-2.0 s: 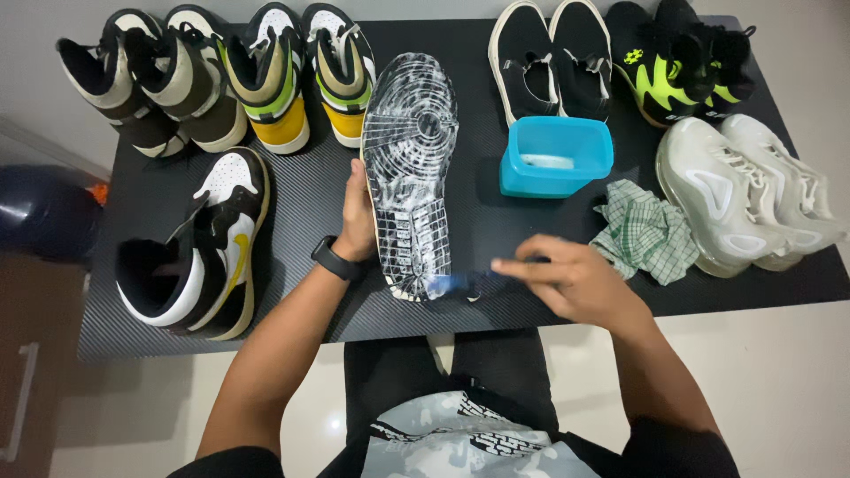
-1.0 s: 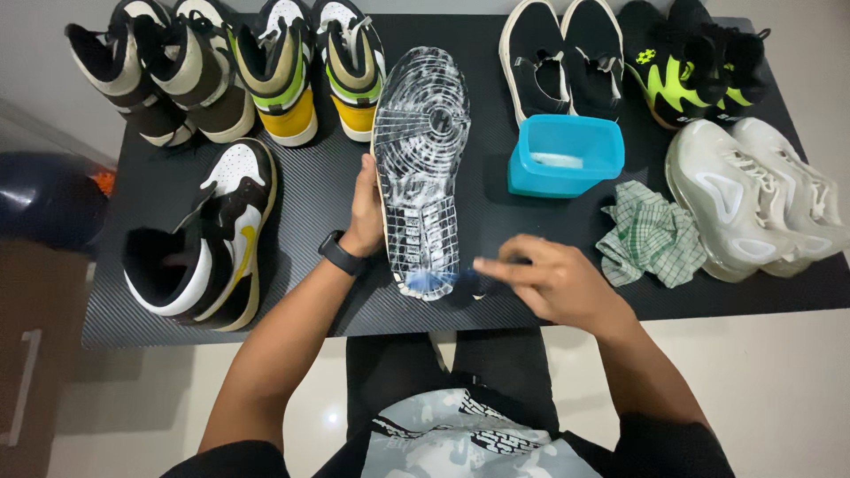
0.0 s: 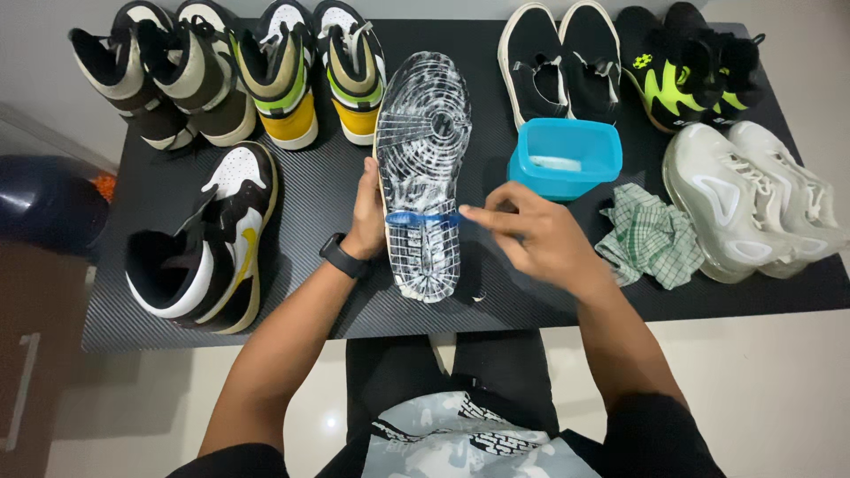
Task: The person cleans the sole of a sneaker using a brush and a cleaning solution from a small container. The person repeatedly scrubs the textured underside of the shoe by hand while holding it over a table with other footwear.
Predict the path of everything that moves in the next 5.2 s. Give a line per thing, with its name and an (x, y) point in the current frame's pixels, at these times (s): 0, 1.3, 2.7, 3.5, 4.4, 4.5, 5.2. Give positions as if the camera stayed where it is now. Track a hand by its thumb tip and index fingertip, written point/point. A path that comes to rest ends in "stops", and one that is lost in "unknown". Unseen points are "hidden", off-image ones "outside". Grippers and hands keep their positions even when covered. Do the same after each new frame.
blue toothbrush: (454, 218) (486, 273) (483, 206) (448, 179) (463, 97) (464, 93) (485, 89)
right hand: (497, 230)/(463, 219) (524, 279)/(497, 280) (526, 225)/(491, 214) (484, 188)/(456, 184) (496, 120)/(476, 110) (494, 122)/(474, 106) (512, 112)/(494, 93)

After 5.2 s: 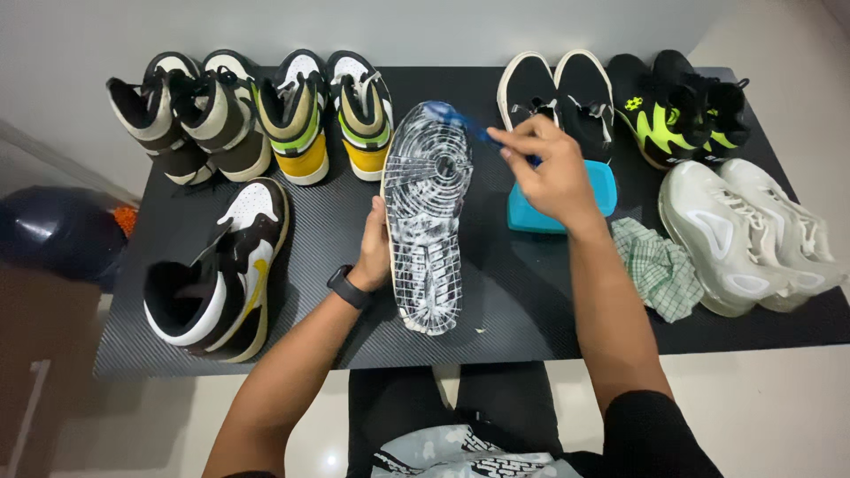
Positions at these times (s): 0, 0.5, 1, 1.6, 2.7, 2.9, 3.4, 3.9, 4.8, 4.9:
blue toothbrush: (483, 134) (501, 141) (492, 186) (508, 204) (486, 179) (474, 186) (467, 170) (452, 183) (456, 152) (463, 135)
right hand: (509, 155)/(492, 138) (522, 167)/(508, 148) (519, 209)/(500, 189) (533, 228)/(518, 209) (511, 201)/(494, 183) (506, 210)/(485, 195) (502, 194)/(478, 178) (485, 197)/(462, 187) (492, 166)/(463, 157) (501, 155)/(472, 142)

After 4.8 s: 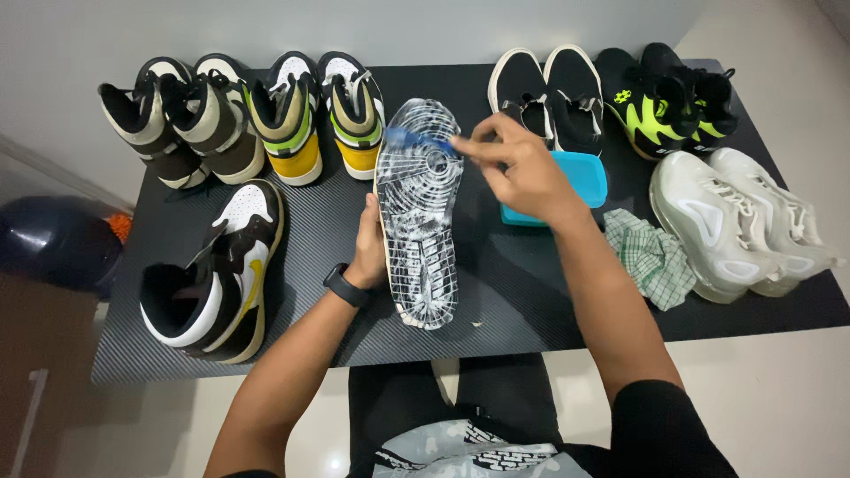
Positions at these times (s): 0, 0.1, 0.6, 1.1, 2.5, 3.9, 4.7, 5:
blue toothbrush: (446, 146) (452, 129) (480, 130) (494, 145) (475, 183) (441, 187) (485, 187) (489, 193)
right hand: (482, 160)/(453, 151) (491, 148)/(462, 136) (511, 155)/(489, 136) (520, 173)/(500, 154) (510, 203)/(485, 186) (481, 201)/(449, 194) (521, 198)/(498, 185) (517, 214)/(496, 197)

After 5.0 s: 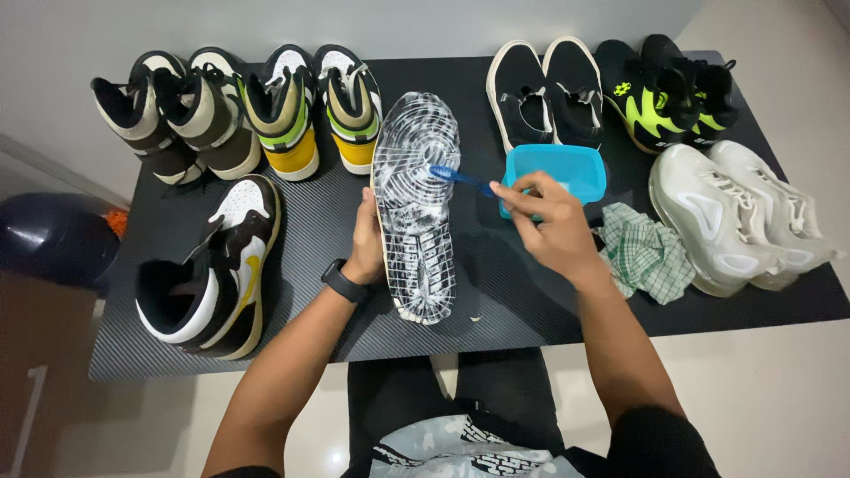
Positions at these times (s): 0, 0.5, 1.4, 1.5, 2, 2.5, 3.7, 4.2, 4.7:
blue toothbrush: (486, 187) (476, 236) (458, 214) (461, 223) (483, 258) (498, 264) (470, 301) (452, 277) (447, 232)
right hand: (515, 208)/(493, 191) (509, 247)/(486, 241) (497, 231)/(469, 220) (498, 240)/(471, 232) (519, 262)/(490, 259) (534, 266)/(505, 263) (512, 300)/(481, 302) (498, 281)/(463, 278) (494, 249)/(460, 238)

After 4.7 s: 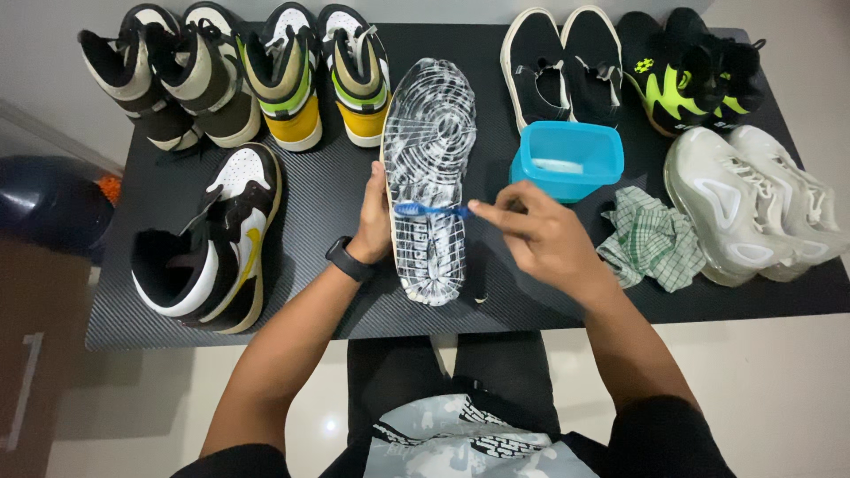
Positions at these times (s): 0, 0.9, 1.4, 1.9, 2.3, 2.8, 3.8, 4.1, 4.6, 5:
blue toothbrush: (460, 210) (483, 243) (477, 262) (474, 286) (503, 274) (511, 225) (483, 198) (484, 195) (515, 207) (479, 196)
right hand: (507, 229)/(473, 217) (522, 258)/(496, 250) (517, 284)/(490, 270) (514, 312)/(486, 294) (535, 306)/(511, 285) (542, 253)/(523, 230) (528, 224)/(493, 207) (526, 221)/(495, 207) (561, 234)/(527, 220) (519, 220)/(492, 205)

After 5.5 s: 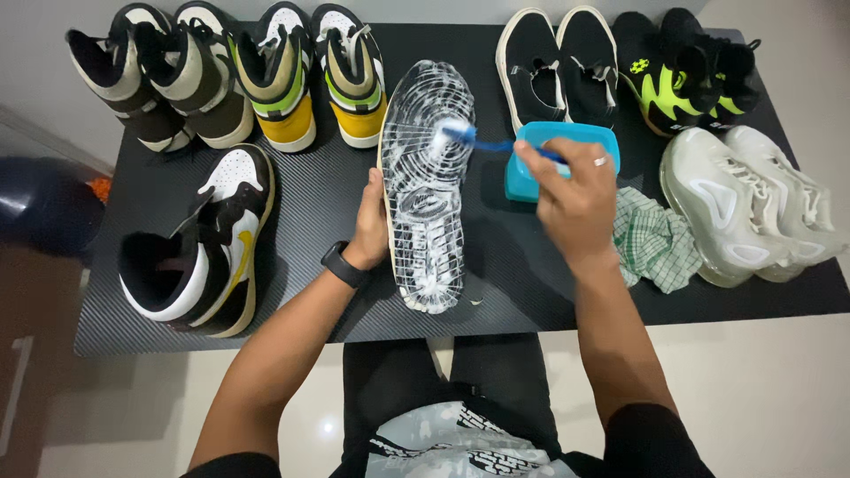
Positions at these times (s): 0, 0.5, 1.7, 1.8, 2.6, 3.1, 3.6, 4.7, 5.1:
blue toothbrush: (505, 146) (502, 134) (475, 105) (498, 84) (467, 135) (495, 101) (498, 129) (489, 204) (498, 154)
left hand: (374, 172)/(412, 158) (374, 174)/(417, 159) (383, 180)/(426, 173) (380, 176)/(425, 170) (376, 173)/(421, 160) (376, 176)/(418, 164) (370, 172)/(411, 157) stops
right hand: (547, 164)/(516, 151) (536, 166)/(513, 141) (516, 132)/(488, 115) (537, 120)/(508, 96) (508, 154)/(479, 143) (523, 130)/(503, 110) (528, 158)/(510, 133) (523, 225)/(502, 210) (531, 188)/(509, 165)

